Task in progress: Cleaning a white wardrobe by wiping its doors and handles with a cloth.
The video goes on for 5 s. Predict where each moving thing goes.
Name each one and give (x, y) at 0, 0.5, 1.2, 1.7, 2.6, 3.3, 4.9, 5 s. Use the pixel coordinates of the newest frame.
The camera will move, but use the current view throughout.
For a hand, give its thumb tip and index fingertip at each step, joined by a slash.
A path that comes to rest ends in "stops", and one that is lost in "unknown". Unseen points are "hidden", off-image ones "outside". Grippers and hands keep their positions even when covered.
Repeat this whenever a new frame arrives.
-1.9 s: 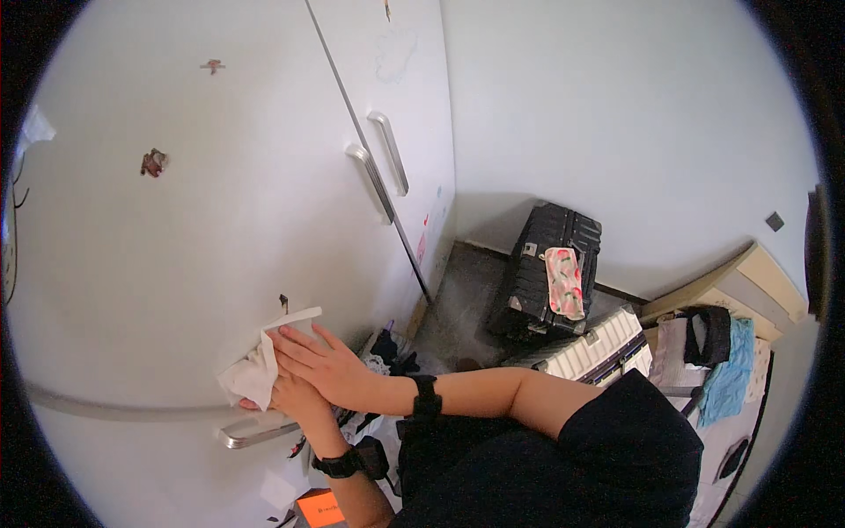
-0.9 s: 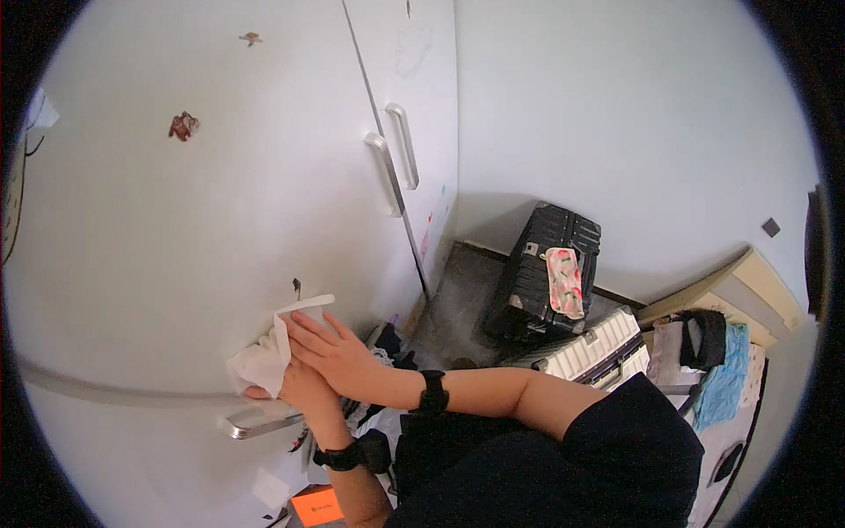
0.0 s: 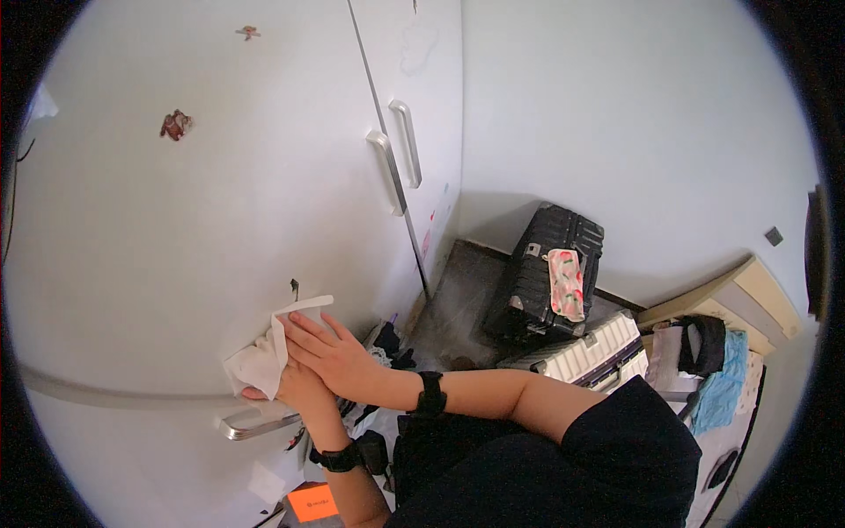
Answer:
white cleaning cloth: (263, 360) (265, 360) (266, 358) (261, 359) (277, 360) (300, 324) (315, 330) (314, 328)
left hand: (297, 346)/(270, 325) (300, 346)/(271, 326) (296, 347)/(267, 332) (294, 353)/(274, 343) (310, 339)/(274, 328) (327, 314)/(299, 296) (328, 349)/(313, 328) (328, 349)/(313, 328)

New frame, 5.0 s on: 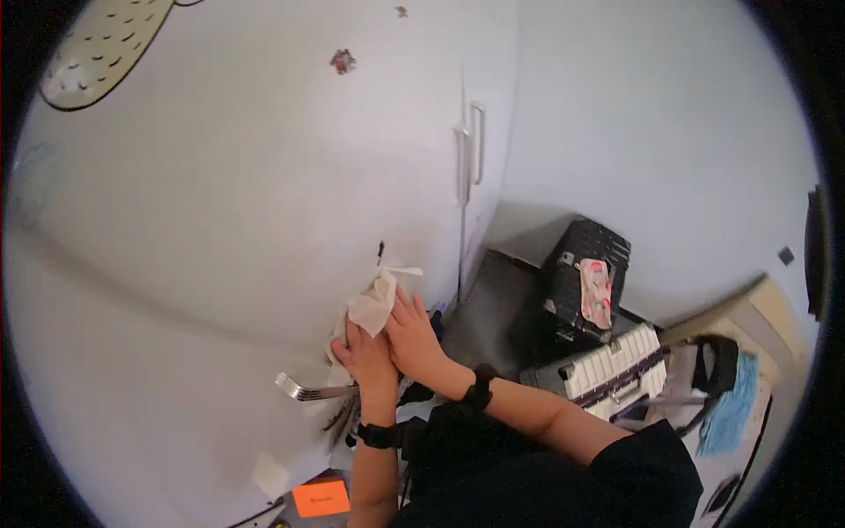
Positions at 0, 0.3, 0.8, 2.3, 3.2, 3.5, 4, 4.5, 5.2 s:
white cleaning cloth: (372, 305) (372, 304) (363, 282) outside outside outside outside outside hidden
left hand: (382, 328)/(370, 305) (387, 325)/(377, 302) (386, 285)/(365, 263) outside outside outside outside outside unknown
right hand: (386, 332)/(375, 299) (386, 331)/(376, 296) (398, 282)/(386, 244) outside outside outside outside outside unknown

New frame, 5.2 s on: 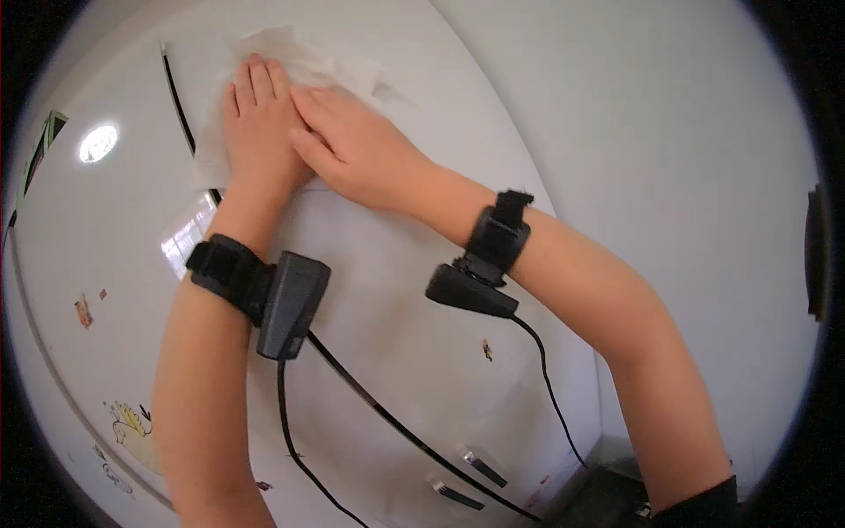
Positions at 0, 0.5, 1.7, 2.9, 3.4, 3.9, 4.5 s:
white cleaning cloth: (291, 77) (329, 95) (498, 358) (505, 360) stops
left hand: (297, 105)/(266, 58) (328, 57)/(311, 13) (509, 385)/(503, 352) unknown
right hand: (297, 140)/(291, 97) (318, 75)/(320, 47) (510, 410)/(511, 368) (511, 426)/(510, 387) (512, 426)/(511, 387) unknown

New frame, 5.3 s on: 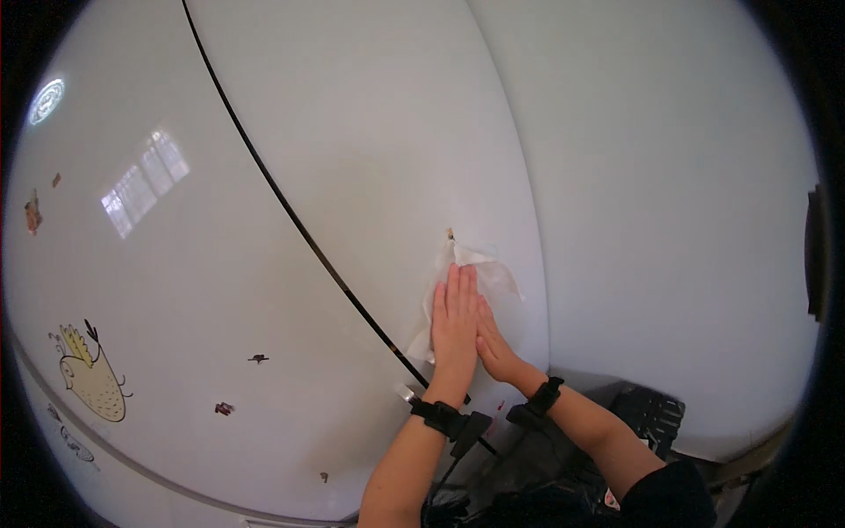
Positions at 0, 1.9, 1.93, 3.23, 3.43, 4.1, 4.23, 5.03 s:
white cleaning cloth: (473, 271) (441, 221) (440, 223) (432, 233) (406, 215) (417, 224) (418, 225) (368, 74)
left hand: (471, 310)/(471, 270) (445, 255)/(437, 212) (445, 260)/(438, 216) (458, 269)/(446, 230) (445, 244)/(422, 206) (455, 255)/(431, 222) (455, 260)/(431, 226) (415, 83)/(391, 40)

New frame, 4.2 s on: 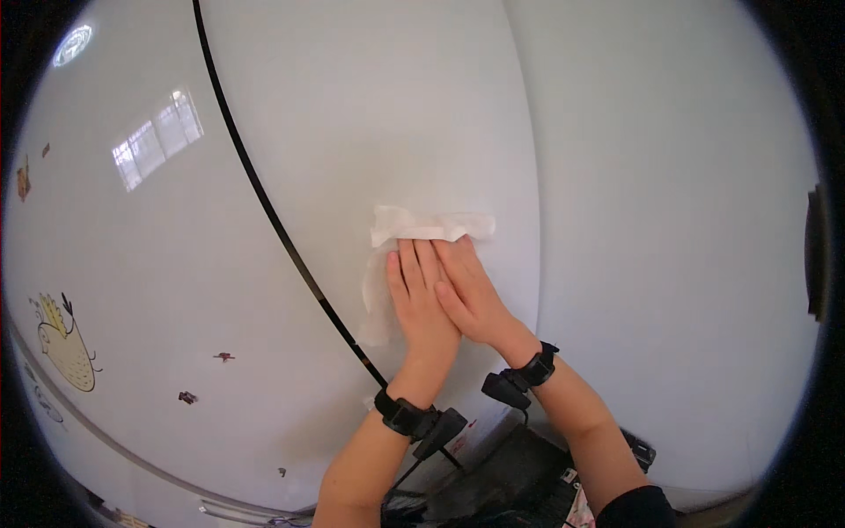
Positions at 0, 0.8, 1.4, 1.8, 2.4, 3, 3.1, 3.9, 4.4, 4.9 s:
white cleaning cloth: (419, 232) (387, 59) (506, 228) (509, 227) (515, 225) (462, 7) (472, 24) (512, 294) (440, 171) (483, 318)
left hand: (452, 274)/(433, 235) (438, 77)/(417, 26) (512, 261)/(524, 224) unknown
right hand: (439, 287)/(432, 240) (416, 80)/(417, 35) (524, 255)/(530, 227) unknown

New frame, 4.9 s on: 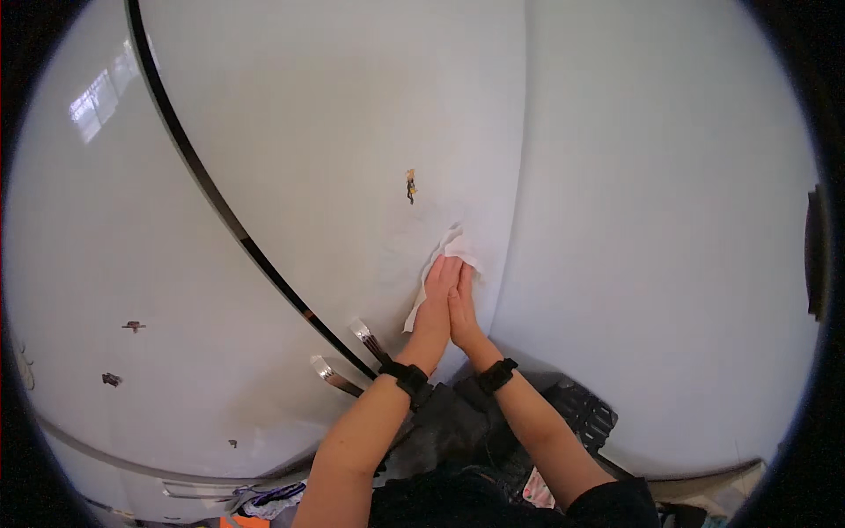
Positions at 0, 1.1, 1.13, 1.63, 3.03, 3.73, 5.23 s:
white cleaning cloth: (446, 261) (443, 284) (443, 284) (446, 286) (442, 287) (507, 113) (485, 199)
left hand: (445, 299)/(460, 264) (441, 320)/(456, 288) (441, 320)/(456, 289) (440, 324)/(455, 293) (438, 325)/(454, 294) (492, 150)/(514, 111) (465, 230)/(489, 198)
right hand: (451, 289)/(457, 256) (444, 309)/(457, 281) (444, 310)/(457, 282) (447, 312)/(459, 283) (443, 314)/(454, 288) (505, 137)/(518, 110) (486, 228)/(497, 201)

